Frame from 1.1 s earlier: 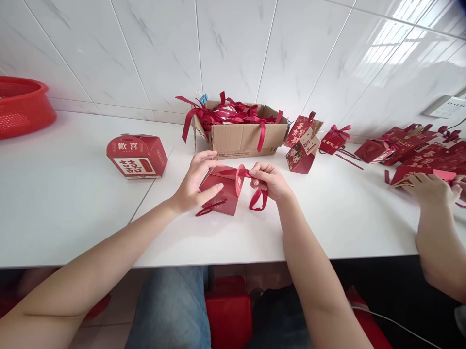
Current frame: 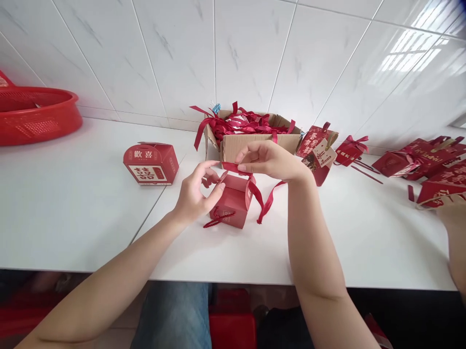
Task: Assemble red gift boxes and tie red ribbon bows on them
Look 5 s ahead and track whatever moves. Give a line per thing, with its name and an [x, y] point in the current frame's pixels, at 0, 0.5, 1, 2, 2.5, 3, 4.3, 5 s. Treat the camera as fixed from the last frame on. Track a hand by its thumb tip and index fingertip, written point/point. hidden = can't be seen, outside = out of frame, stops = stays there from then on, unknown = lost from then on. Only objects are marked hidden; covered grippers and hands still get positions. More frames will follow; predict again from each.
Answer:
red gift box with cord handle: [231, 201] [231, 201] [231, 202] [232, 202] [232, 202] [232, 202] [237, 221] [238, 214]
red satin ribbon: [251, 182] [248, 184] [247, 184] [220, 172] [244, 186] [242, 186] [246, 199] [233, 199]
left hand: [225, 185]/[221, 163] [212, 175]/[210, 165] [209, 163]/[214, 174] [162, 143]/[169, 149] [222, 181]/[225, 169] [212, 169]/[215, 170] [235, 189]/[242, 186] unknown
right hand: [238, 171]/[238, 167] [228, 177]/[234, 170] [224, 174]/[229, 168] [235, 150]/[235, 160] [261, 193]/[263, 186] [262, 188]/[264, 191] [247, 193]/[248, 189] [275, 218]/[260, 226]

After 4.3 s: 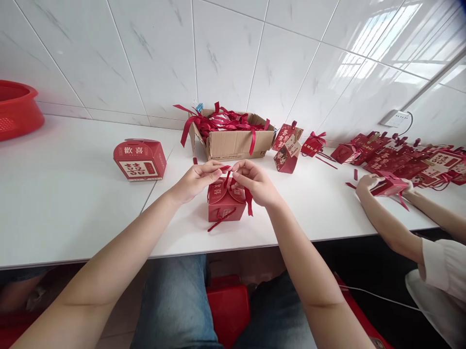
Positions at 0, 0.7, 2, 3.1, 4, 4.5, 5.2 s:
red satin ribbon: [233, 179] [222, 184] [236, 139] [235, 141] [237, 131] [238, 132] [247, 121]
right hand: [233, 173]/[234, 173] [255, 195]/[245, 205] [262, 85]/[265, 111] [273, 86]/[271, 83] [271, 76]/[272, 80] [269, 74]/[270, 78] [260, 76]/[260, 85]

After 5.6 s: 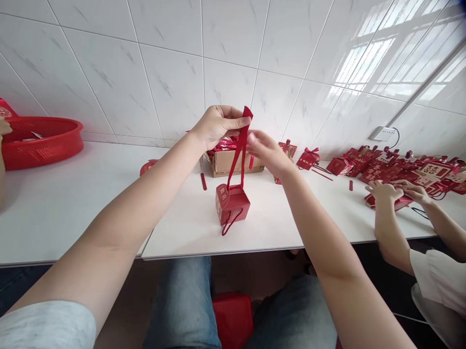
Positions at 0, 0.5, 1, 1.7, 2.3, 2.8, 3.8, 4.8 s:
red satin ribbon: [241, 147] [242, 148] [251, 155] [247, 159] [238, 186] [237, 192] [233, 189] [232, 193]
left hand: [252, 120]/[245, 120] [256, 125]/[249, 123] [246, 175]/[244, 176] [254, 139]/[250, 142] [208, 166]/[204, 169] [198, 185]/[193, 187] [228, 192]/[231, 186] [226, 192]/[222, 194]
right hand: [249, 134]/[241, 134] [241, 134]/[242, 146] [247, 140]/[246, 146] [251, 141]/[245, 149] [285, 201]/[280, 208] [289, 200]/[287, 206] [244, 194]/[241, 190] [244, 195]/[243, 197]

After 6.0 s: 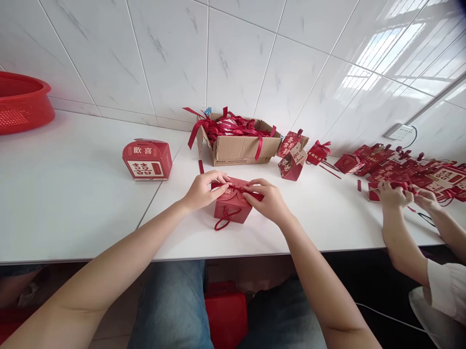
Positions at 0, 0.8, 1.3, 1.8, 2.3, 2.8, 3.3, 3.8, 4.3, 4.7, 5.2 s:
red satin ribbon: [237, 187] [237, 190] [236, 190] [237, 189] [236, 187] [238, 190] [244, 181] [246, 176] [245, 178] [244, 182] [242, 181]
left hand: [229, 185]/[225, 189] [234, 199]/[237, 173] [235, 198]/[236, 174] [232, 191]/[233, 184] [230, 185]/[226, 188] [228, 186]/[225, 189] [230, 186]/[226, 188] [240, 167]/[237, 171] [252, 165]/[247, 165] [245, 162]/[240, 167] [236, 186]/[228, 186]
right hand: [245, 193]/[241, 190] [238, 203]/[238, 183] [238, 202]/[239, 183] [244, 194]/[242, 191] [247, 189]/[249, 193] [253, 185]/[260, 203] [255, 177]/[257, 186] [255, 176]/[245, 169] [252, 173]/[245, 174] [247, 179]/[246, 186] [247, 183]/[245, 190]

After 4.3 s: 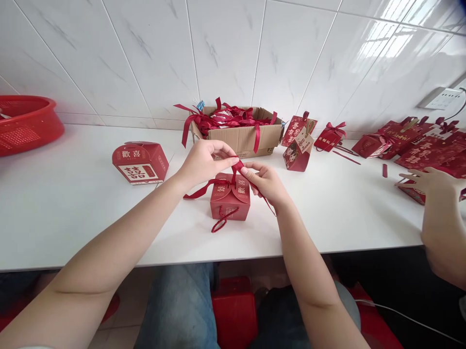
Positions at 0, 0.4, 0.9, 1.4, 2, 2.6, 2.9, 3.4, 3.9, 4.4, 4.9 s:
red satin ribbon: [234, 174] [233, 179] [232, 178] [226, 174] [231, 174] [230, 176] [230, 177] [226, 176] [225, 179] [227, 180] [222, 196]
left hand: [240, 159]/[235, 160] [232, 156]/[229, 162] [227, 183]/[220, 185] [223, 172]/[227, 165] [234, 169]/[224, 174] [231, 182]/[225, 175] [230, 179]/[225, 173] [228, 179]/[223, 169] [227, 183]/[225, 171] [226, 188]/[228, 186] [224, 187]/[227, 189]
right hand: [241, 168]/[237, 170] [235, 176]/[237, 184] [234, 181]/[236, 188] [228, 179]/[229, 187] [229, 177]/[232, 188] [230, 178]/[235, 172] [230, 179]/[229, 179] [233, 176]/[233, 182] [231, 176]/[233, 189] [230, 178]/[227, 189] [243, 191]/[245, 175]

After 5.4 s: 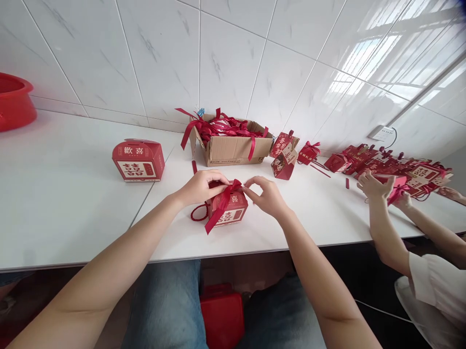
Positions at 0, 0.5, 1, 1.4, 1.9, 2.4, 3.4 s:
left hand: [228, 187]/[229, 189] [224, 186]/[228, 187] [225, 185]/[227, 186] [221, 183]/[224, 184] [224, 182]/[228, 181] [219, 182]/[223, 180] [217, 182]/[223, 178]
right hand: [243, 189]/[246, 192] [236, 184]/[228, 182] [241, 190]/[225, 196] [241, 190]/[226, 191] [242, 190]/[226, 190] [242, 195]/[225, 200] [242, 197]/[225, 199]

